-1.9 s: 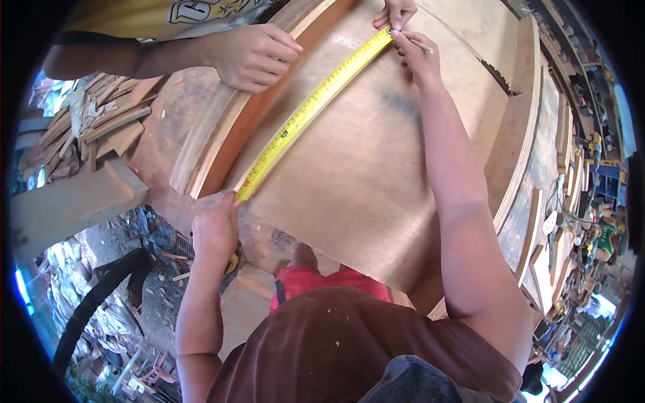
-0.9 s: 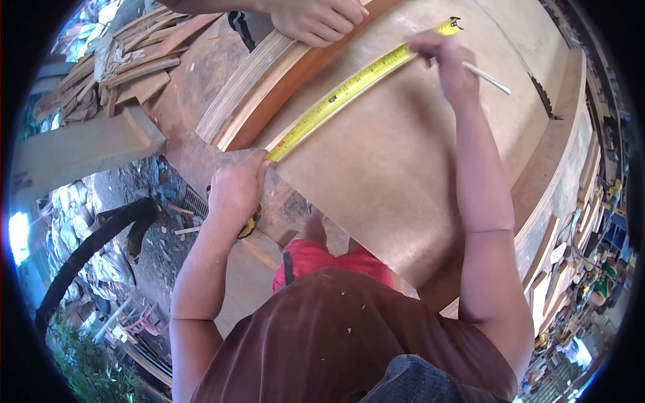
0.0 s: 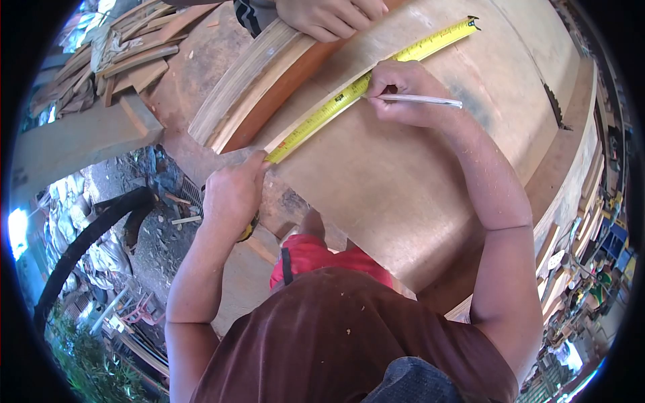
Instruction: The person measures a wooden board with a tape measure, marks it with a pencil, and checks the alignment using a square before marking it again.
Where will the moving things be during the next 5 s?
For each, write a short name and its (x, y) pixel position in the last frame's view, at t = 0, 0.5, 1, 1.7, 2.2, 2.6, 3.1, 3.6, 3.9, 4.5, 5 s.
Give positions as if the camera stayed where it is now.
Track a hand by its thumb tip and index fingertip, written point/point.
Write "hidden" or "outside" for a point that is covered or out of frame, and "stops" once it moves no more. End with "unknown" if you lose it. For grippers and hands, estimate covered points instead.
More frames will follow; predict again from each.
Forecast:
yellow and black tape measure: (341, 101) (342, 102) (342, 101) (343, 98) (345, 97) (358, 97) (475, 293) (463, 344) (529, 312) (567, 279) (567, 279)
white pencil: (415, 99) (414, 101) (414, 101) (416, 96) (419, 88) (509, 165) (494, 287) (468, 354) hidden hidden hidden
left hand: (264, 163)/(258, 156) (263, 163)/(259, 154) (264, 163)/(259, 154) (264, 161)/(260, 153) (264, 161)/(260, 152) (266, 158)/(260, 153) (453, 287)/(438, 290) (465, 281)/(480, 246) (458, 226)/(466, 194) (499, 265)/(507, 235) unknown
right hand: (378, 97)/(379, 93) (377, 96)/(380, 93) (377, 95)/(380, 93) (379, 96)/(384, 96) (379, 93)/(386, 95) (473, 117)/(457, 118) (382, 311)/(368, 271) (482, 337)/(476, 320) (545, 315)/(540, 304) (573, 221)/(574, 221) (579, 217)/(575, 218)

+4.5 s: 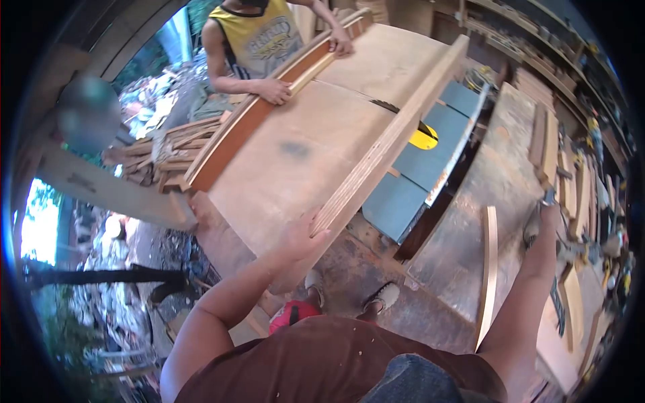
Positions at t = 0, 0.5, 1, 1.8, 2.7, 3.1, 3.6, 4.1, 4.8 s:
white pencil: hidden hidden hidden (484, 230) (347, 198) (295, 220) (283, 198) (283, 180) (281, 182)
narrow pale wooden board: (311, 74) (311, 74) (311, 74) (311, 74) (271, 166) (265, 175) (270, 167) stops
metal try square: hidden (563, 176) (540, 189) (462, 146) (274, 176) (261, 200) (272, 193) (282, 199) (281, 199)
left hand: (325, 231)/(318, 202) (318, 106)/(294, 63) (322, 125)/(316, 114) (313, 59)/(301, 48) (242, 200)/(233, 196) (245, 208)/(241, 199) (264, 202)/(244, 186) (262, 198)/(248, 183) (262, 198)/(249, 183)
right hand: (544, 200)/(550, 201) (558, 194)/(555, 200) (523, 237)/(518, 241) (475, 196)/(476, 196) (323, 183)/(321, 175) (286, 206)/(285, 196) (275, 193)/(283, 192) (273, 185)/(279, 191) (272, 185)/(279, 190)

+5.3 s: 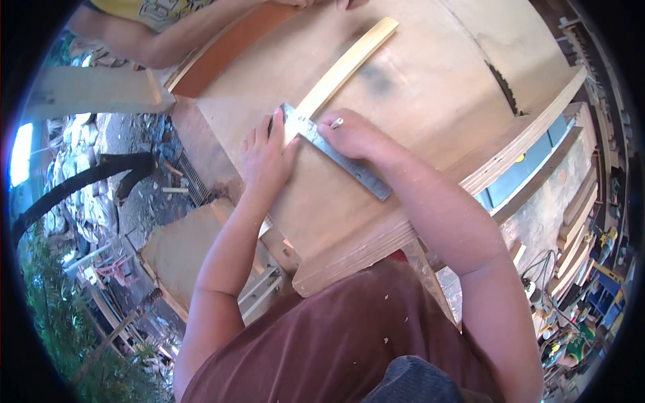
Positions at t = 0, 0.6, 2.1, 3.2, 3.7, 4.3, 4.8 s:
white pencil: (335, 124) (337, 122) (331, 112) (360, 122) (530, 198) hidden hidden
narrow pale wooden board: (326, 89) (324, 91) (326, 82) (320, 92) (315, 103) (361, 120) (347, 136)
metal try square: (331, 151) (328, 147) (335, 145) (334, 141) (464, 111) (534, 260) (534, 261)
left hand: (296, 138)/(278, 108) (295, 139)/(278, 109) (295, 140)/(276, 109) (296, 140)/(278, 109) (289, 135)/(272, 98) (328, 164)/(317, 139) (315, 185)/(306, 167)
right hand: (320, 125)/(325, 133) (320, 126)/(327, 133) (302, 114)/(306, 108) (336, 125)/(340, 115) (511, 167)/(513, 152) (538, 278)/(545, 279) (514, 286)/(531, 281)

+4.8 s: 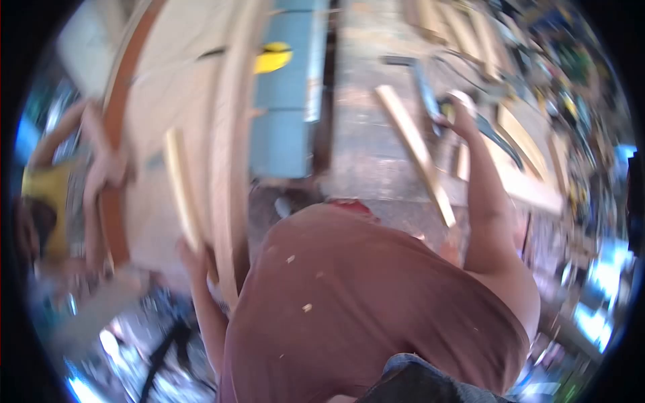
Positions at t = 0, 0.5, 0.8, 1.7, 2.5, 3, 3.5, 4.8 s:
yellow and black tape measure: (448, 111) (329, 124) (168, 261) (198, 246) (188, 243) stops
white pencil: hidden hidden (176, 229) (174, 114) (175, 122) (177, 122) (176, 122) (171, 123)
narrow pale wooden board: (183, 199) (189, 227) stops
left hand: (201, 238)/(190, 235) (217, 261)/(190, 209) (183, 263)/(163, 234) (208, 296)/(218, 289) (198, 286)/(208, 295) (207, 290)/(216, 296) (211, 291)/(218, 295) (214, 296)/(216, 296)
right hand: (436, 116)/(448, 93) (336, 153)/(329, 104) (155, 244)/(161, 228) (168, 131)/(175, 129) (161, 134)/(165, 128) (161, 134)/(167, 128) (160, 136)/(167, 130) (161, 140)/(163, 139)

